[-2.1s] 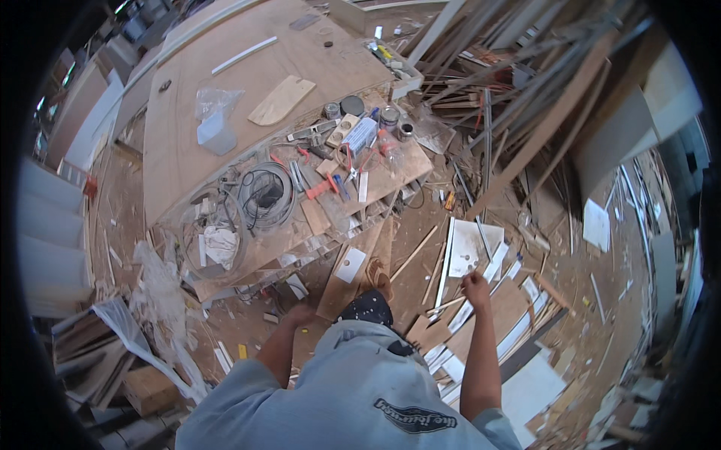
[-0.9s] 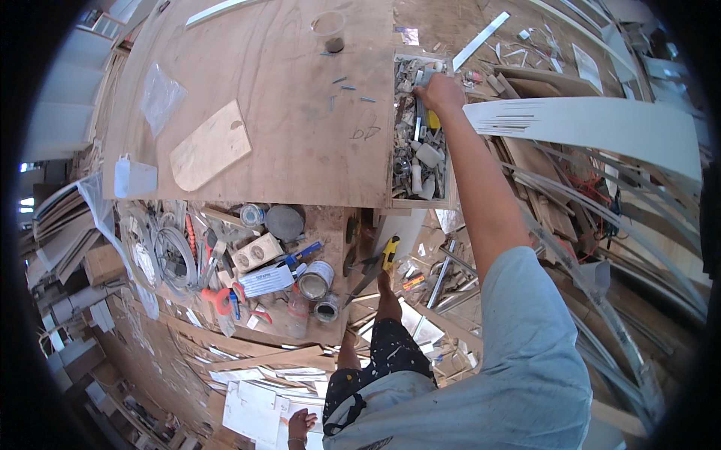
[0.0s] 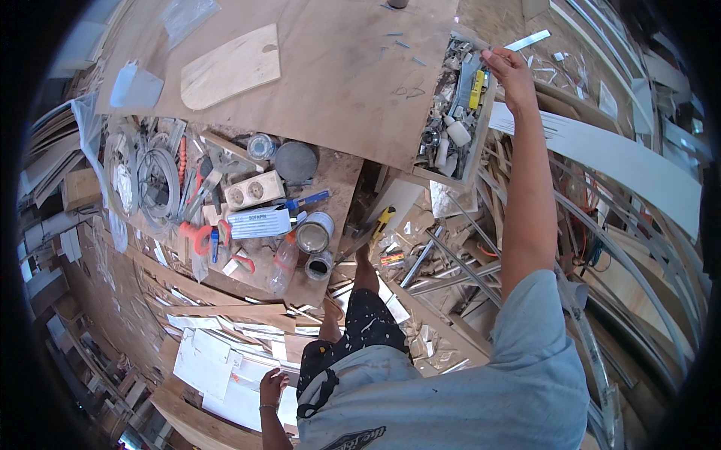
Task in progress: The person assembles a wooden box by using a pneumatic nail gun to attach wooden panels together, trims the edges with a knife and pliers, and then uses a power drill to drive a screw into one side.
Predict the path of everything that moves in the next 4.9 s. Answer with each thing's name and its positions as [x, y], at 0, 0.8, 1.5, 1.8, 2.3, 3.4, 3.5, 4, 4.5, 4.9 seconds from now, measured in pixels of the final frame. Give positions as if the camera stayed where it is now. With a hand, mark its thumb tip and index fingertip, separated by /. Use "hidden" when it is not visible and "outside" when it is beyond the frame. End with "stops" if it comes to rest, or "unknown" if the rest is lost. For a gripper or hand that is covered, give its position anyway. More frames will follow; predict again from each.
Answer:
strip of brad nails: hidden [163, 369] [104, 326] [88, 327] [76, 323] [68, 329] [68, 326] [64, 324] [57, 314] [50, 299]
strip of brad nails: hidden hidden [104, 322] [86, 322] [73, 317] [69, 324] [67, 323] [61, 316] [57, 312] hidden
left hand: [282, 375]/[279, 370] [157, 370]/[167, 362] [103, 327]/[105, 323] [85, 325]/[87, 322] [74, 321]/[75, 319] [68, 328]/[69, 329] [67, 327]/[68, 327] [63, 324]/[64, 324] [56, 315]/[57, 314] [50, 301]/[50, 301]
right hand: [485, 54]/[488, 52] [151, 362]/[150, 355] [102, 322]/[104, 319] [84, 320]/[86, 319] [71, 316]/[72, 315] [68, 324]/[68, 323] [68, 324]/[68, 324] [63, 322]/[64, 323] [56, 311]/[57, 311] [50, 299]/[51, 299]

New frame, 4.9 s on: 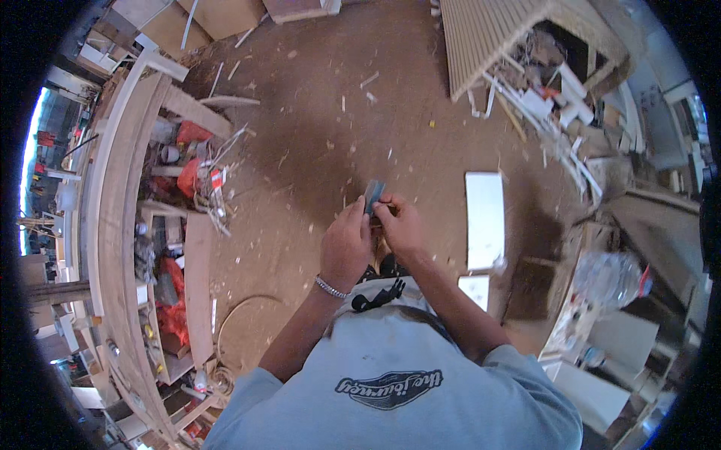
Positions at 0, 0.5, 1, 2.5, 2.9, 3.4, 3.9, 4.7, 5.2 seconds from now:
strip of brad nails: [373, 197] outside outside outside outside outside outside outside outside
left hand: [366, 220]/[360, 202] outside outside outside outside outside outside outside outside
right hand: [376, 205]/[372, 205] outside outside outside outside outside outside outside outside

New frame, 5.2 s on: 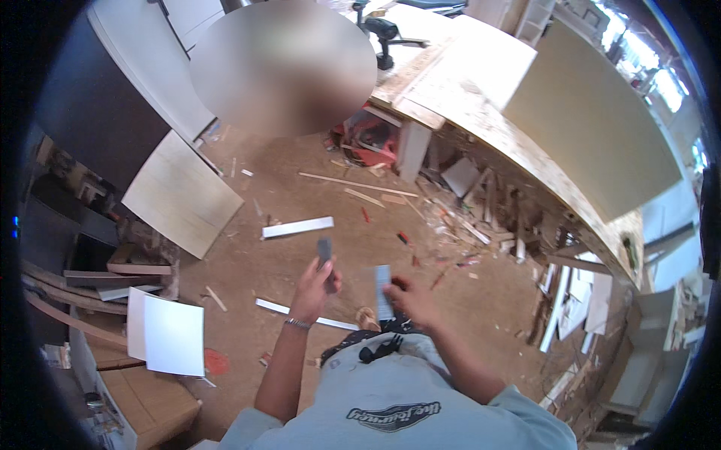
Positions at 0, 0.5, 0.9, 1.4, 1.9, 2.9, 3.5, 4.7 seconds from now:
strip of brad nails: [326, 264] [329, 112] [340, 67] [308, 40] stops
strip of brad nails: [383, 292] [377, 121] [344, 67] [308, 40] stops
teal cordless drill: [355, 20] [355, 20] [355, 20] [355, 20] [355, 20] [362, 19] outside [328, 5]
left hand: [330, 262]/[335, 262] [329, 107]/[334, 114] [340, 66]/[347, 70] [305, 41]/[305, 44] [311, 30]/[309, 27] [332, 22]/[337, 21] [335, 9]/[334, 11] [337, 23]/[335, 24]
right hand: [386, 287]/[385, 283] [381, 117]/[380, 119] [346, 65]/[348, 68] [336, 53]/[338, 56] [346, 33]/[359, 31] [354, 27]/[360, 27] [344, 2]/[353, 2] [321, 16]/[333, 20]

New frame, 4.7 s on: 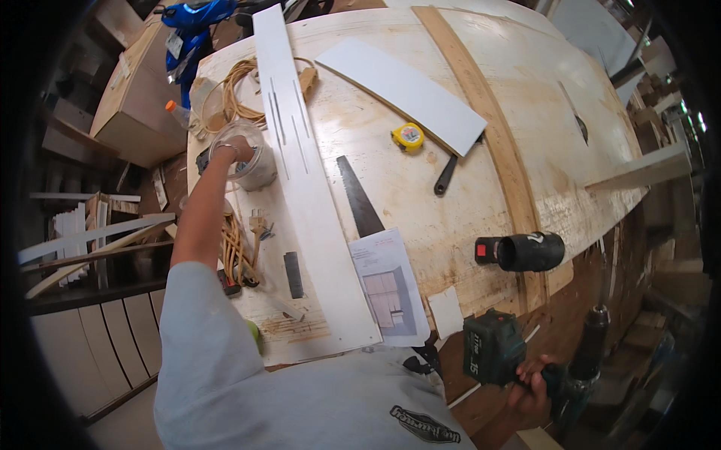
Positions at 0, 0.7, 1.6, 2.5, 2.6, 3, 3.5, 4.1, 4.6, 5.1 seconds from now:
teal cordless drill: [552, 369] [592, 364] [633, 317] [659, 261] [660, 258] [662, 241] [666, 231] [685, 222] [689, 216] [690, 215]
blue-tipped screw: hidden hidden hidden hidden hidden hidden [670, 190] [688, 176] [688, 172] [688, 170]
handful of screws: hidden [555, 308] hidden hidden hidden [637, 182] stops
left hand: [242, 151]/[235, 151] [563, 294]/[561, 282] [606, 227]/[604, 232] [636, 185]/[635, 183] [637, 182]/[637, 180] [647, 171]/[645, 170] [671, 188]/[669, 189] [689, 179]/[687, 178] [689, 173]/[689, 174] [689, 171]/[688, 172]
right hand: [537, 378]/[543, 354] [559, 364]/[558, 357] [617, 320]/[617, 317] [651, 265]/[649, 264] [652, 263]/[651, 262] [654, 247]/[653, 245] [656, 238]/[657, 235] [675, 227]/[674, 224] [678, 220]/[681, 216] [680, 219]/[680, 216]

